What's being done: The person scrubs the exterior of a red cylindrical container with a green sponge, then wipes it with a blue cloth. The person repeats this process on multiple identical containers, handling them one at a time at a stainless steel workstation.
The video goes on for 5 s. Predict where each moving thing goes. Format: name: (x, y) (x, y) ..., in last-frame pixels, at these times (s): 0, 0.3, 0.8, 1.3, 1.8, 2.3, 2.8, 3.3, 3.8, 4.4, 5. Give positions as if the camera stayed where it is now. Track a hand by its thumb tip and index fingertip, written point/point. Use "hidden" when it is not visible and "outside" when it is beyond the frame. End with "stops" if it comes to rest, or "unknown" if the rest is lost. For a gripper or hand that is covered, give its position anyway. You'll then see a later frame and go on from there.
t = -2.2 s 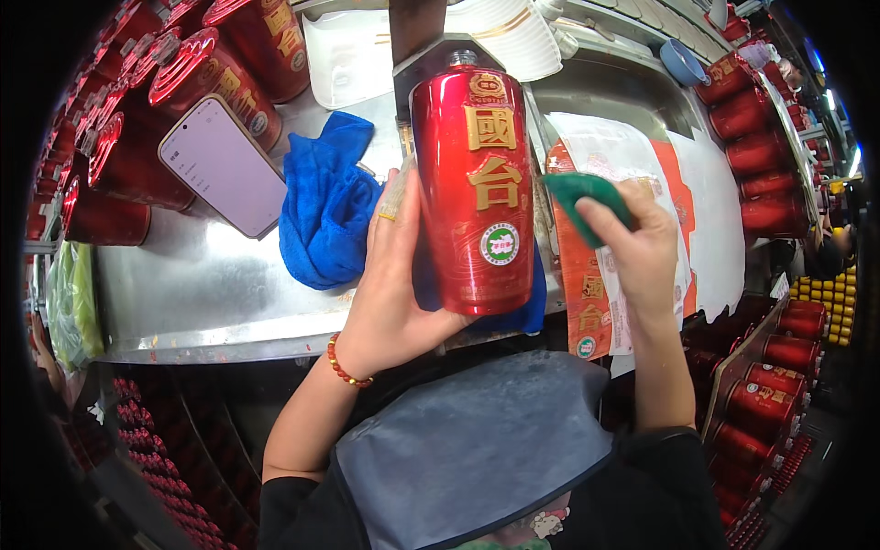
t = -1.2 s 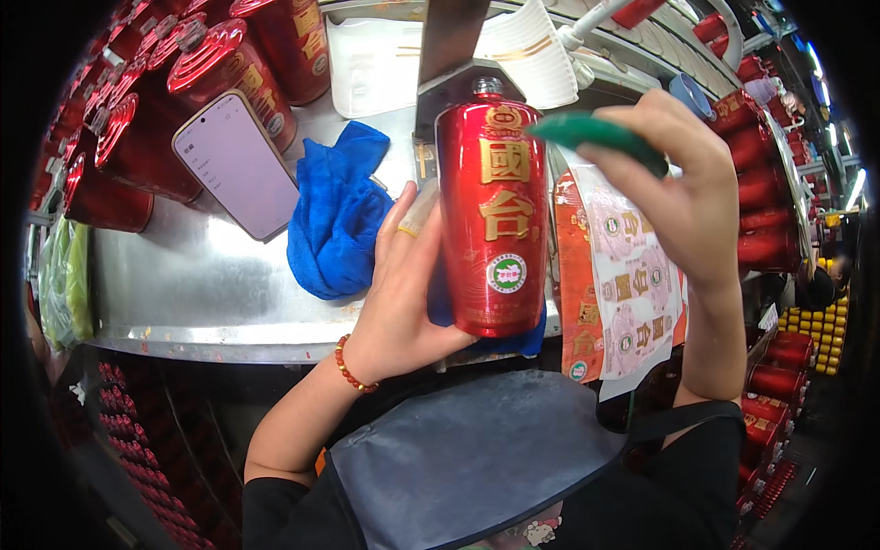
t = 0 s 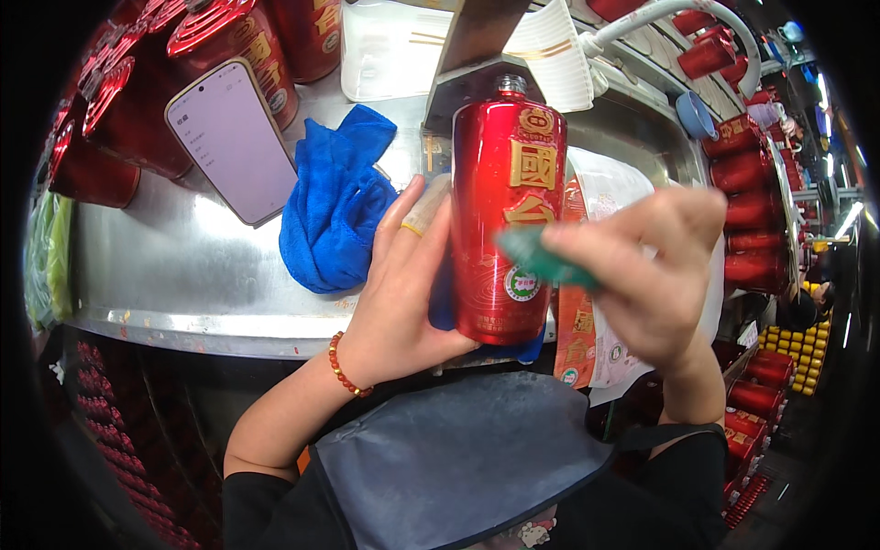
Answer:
green scraper pad: (547, 256) (578, 212) (541, 209) (609, 149) (636, 152) (673, 211) (663, 229) (627, 213) (544, 112) (539, 317) (603, 279)
crumpled blue cloth: (335, 203) (335, 203) (335, 203) (335, 203) (347, 177) (522, 174) (507, 223) (318, 281) (280, 260) (280, 260) (181, 271)
left hand: (487, 321)/(471, 195) (490, 321)/(468, 192) (492, 318)/(465, 190) (417, 294)/(377, 198) (367, 214)/(364, 200) (554, 227)/(566, 160) (528, 264)/(568, 192) (277, 295)/(273, 265) (504, 350)/(450, 186) (494, 360)/(428, 208) (209, 292)/(158, 245)
right hand: (587, 254)/(569, 216) (599, 230)/(582, 189) (576, 216)/(552, 175) (595, 165)/(603, 138) (629, 160)/(635, 140) (667, 215)/(673, 199) (658, 235)/(663, 222) (621, 232)/(629, 208) (546, 124)/(545, 98) (561, 341)/(539, 318) (594, 290)/(611, 255)

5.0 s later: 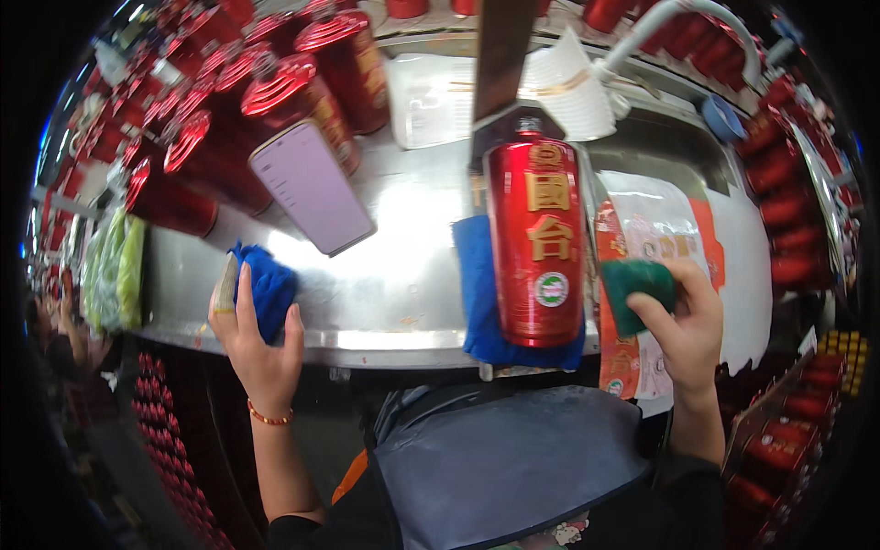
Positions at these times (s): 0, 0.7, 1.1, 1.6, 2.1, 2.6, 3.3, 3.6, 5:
green scraper pad: (637, 291) (595, 235) (648, 209) (657, 292) (613, 323) (615, 326) (614, 328) (610, 328) (619, 263)
left hand: (287, 310)/(242, 266) (526, 344)/(476, 218) (538, 364)/(511, 239) (541, 231)/(553, 163) (548, 225)/(551, 157) (549, 198)/(546, 155) (548, 198)/(545, 156) (550, 217)/(547, 156) (521, 331)/(529, 296)
right hand: (629, 302)/(642, 269) (596, 251)/(596, 223) (646, 218)/(652, 196) (675, 276)/(665, 254) (627, 308)/(614, 285) (626, 312)/(616, 289) (626, 314)/(615, 293) (621, 316)/(610, 294) (615, 272)/(619, 242)

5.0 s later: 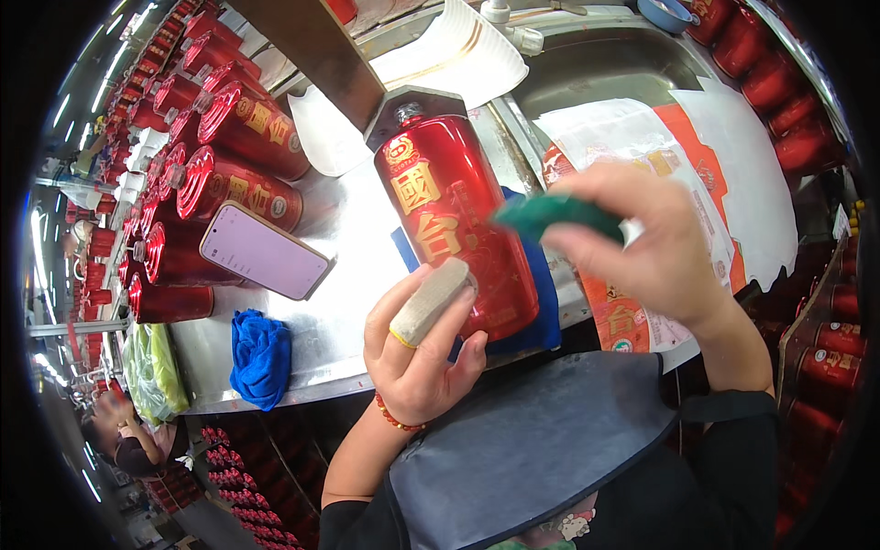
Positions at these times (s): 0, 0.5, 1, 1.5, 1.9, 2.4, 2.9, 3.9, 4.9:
green scraper pad: (558, 219) (579, 218) (567, 244) (515, 282) (520, 287) (593, 270) (755, 316) (746, 325) (771, 256)
white paper sheet: (743, 179) (743, 179) (743, 179) (743, 179) (743, 179) (743, 179) (749, 181) (754, 181) (745, 159)
left hand: (480, 323)/(469, 288) (536, 330)/(503, 256) (492, 327)/(495, 299) (490, 330)/(482, 302) (491, 332)/(469, 310) (496, 333)/(464, 273) (524, 349)/(482, 268) (479, 376)/(462, 329) (459, 376)/(447, 335)
right hand: (557, 231)/(550, 195) (586, 233)/(585, 198) (571, 261)/(572, 220) (575, 268)/(548, 242) (564, 283)/(538, 259) (601, 292)/(601, 245) (763, 273)/(764, 290) (744, 282)/(750, 284) (779, 212)/(783, 212)

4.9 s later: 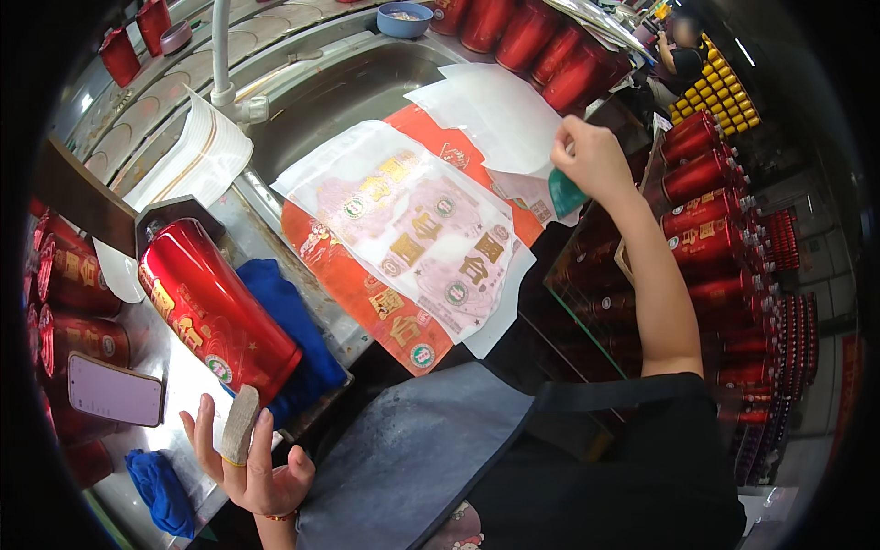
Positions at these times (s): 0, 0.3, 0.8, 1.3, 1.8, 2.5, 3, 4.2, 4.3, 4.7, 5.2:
green scraper pad: (565, 192) (574, 180) (578, 254) (574, 258) (576, 260) (564, 212) (473, 107) hidden hidden (598, 306) (561, 265)
white paper sheet: (502, 121) (505, 125) (512, 129) (514, 129) (512, 129) (504, 122) (511, 42) (599, 162) (634, 215) (561, 316) hidden
left hand: (287, 442)/(259, 410) (278, 449)/(248, 419) (285, 447)/(259, 416) (284, 453)/(256, 422) (286, 450)/(257, 421) (287, 452)/(258, 422) (285, 454)/(254, 424) (314, 443)/(284, 428) (322, 446)/(294, 429) (306, 466)/(278, 440) (302, 454)/(281, 428)
right hand: (557, 149)/(562, 147) (546, 152)/(551, 141) (545, 229)/(553, 217) (547, 219)/(549, 219) (547, 225)/(549, 221) (562, 163)/(567, 162) (447, 54)/(442, 49) (585, 154)/(582, 144) (587, 203)/(585, 191) (579, 292)/(577, 278) (551, 210)/(552, 215)

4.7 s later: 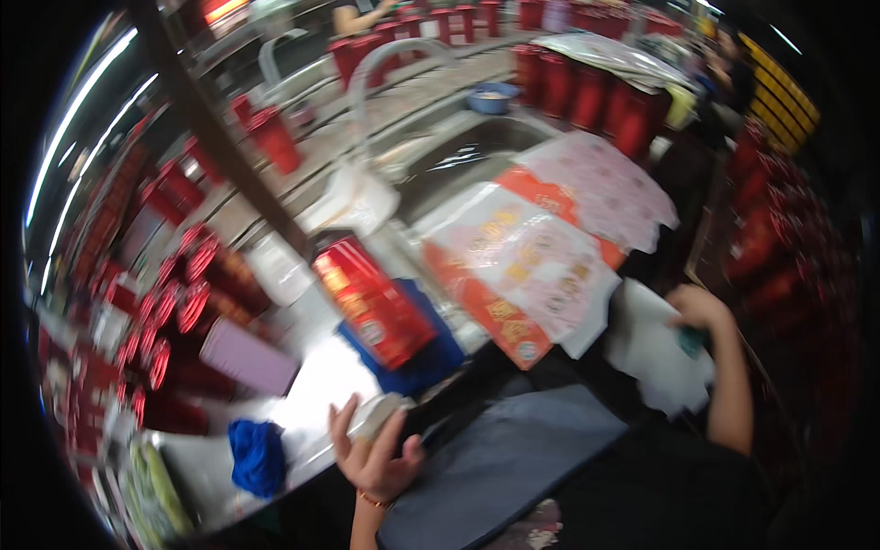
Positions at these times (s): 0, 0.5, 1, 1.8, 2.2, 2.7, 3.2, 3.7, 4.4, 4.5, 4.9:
green scraper pad: (690, 338) (647, 293) (666, 196) (660, 240) (672, 242) (659, 233) (535, 162) (501, 176) (518, 219) (506, 235) (447, 261)
translucent decal with gold square emblem: hidden hidden hidden hidden hidden (640, 196) (461, 170) (469, 178) (417, 263) (416, 312) (386, 319)
left hand: (418, 432)/(401, 408) (417, 424)/(404, 403) (400, 419)/(392, 399) (395, 417)/(390, 398) (392, 420)/(389, 401) (404, 421)/(398, 402) (422, 418)/(411, 401) (455, 378)/(399, 332) (442, 362)/(345, 309) (438, 365)/(346, 309) (437, 362)/(342, 299)
right hand: (673, 325)/(671, 314) (634, 245)/(636, 250) (642, 185)/(658, 192) (656, 209)/(657, 231) (670, 219)/(667, 225) (655, 190)/(655, 184) (485, 161)/(466, 155) (480, 175)/(481, 171) (459, 228)/(435, 236) (453, 261)/(424, 274) (382, 285)/(381, 279)

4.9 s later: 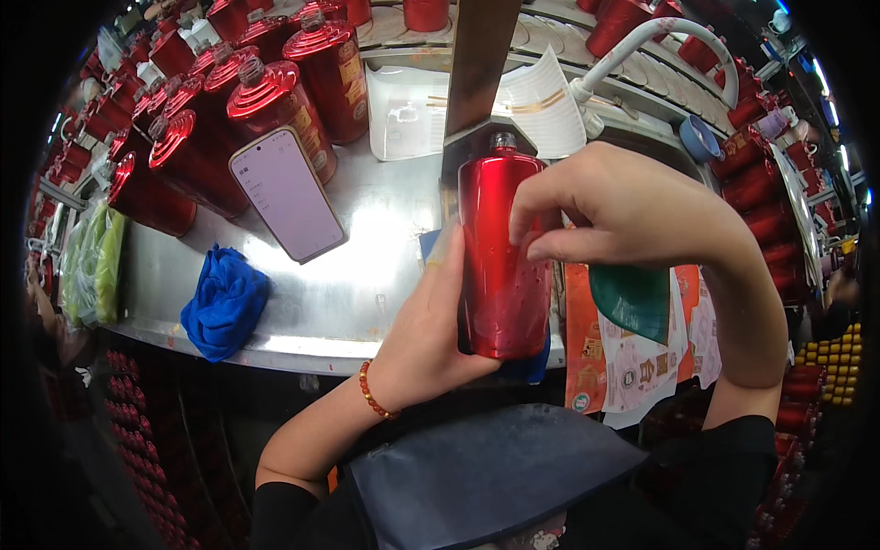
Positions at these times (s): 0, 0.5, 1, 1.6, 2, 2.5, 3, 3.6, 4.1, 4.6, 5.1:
green scraper pad: (633, 297) (602, 270) (586, 341) (591, 336) (585, 331) (585, 344) (594, 337) (593, 337) (592, 335) (631, 240) (511, 186)
translucent decal with gold square emblem: (512, 291) (503, 274) (510, 264) (514, 262) (514, 265) (511, 261) (515, 259) (510, 255) (508, 253) (515, 259) (510, 265)
left hand: (503, 350)/(464, 216) (504, 289)/(453, 211) (499, 304)/(461, 225) (486, 268)/(468, 218) (512, 226)/(493, 195) (508, 217)/(494, 202) (472, 263)/(459, 216) (481, 273)/(471, 220) (478, 272)/(472, 221) (500, 311)/(461, 216) (508, 328)/(462, 218)
right hand: (543, 255)/(536, 239) (525, 215)/(541, 200) (540, 274)/(532, 230) (539, 276)/(526, 234) (531, 271)/(521, 234) (525, 286)/(520, 230) (542, 274)/(525, 243) (537, 277)/(525, 243) (536, 278)/(524, 240) (627, 185)/(596, 188) (530, 212)/(531, 180)

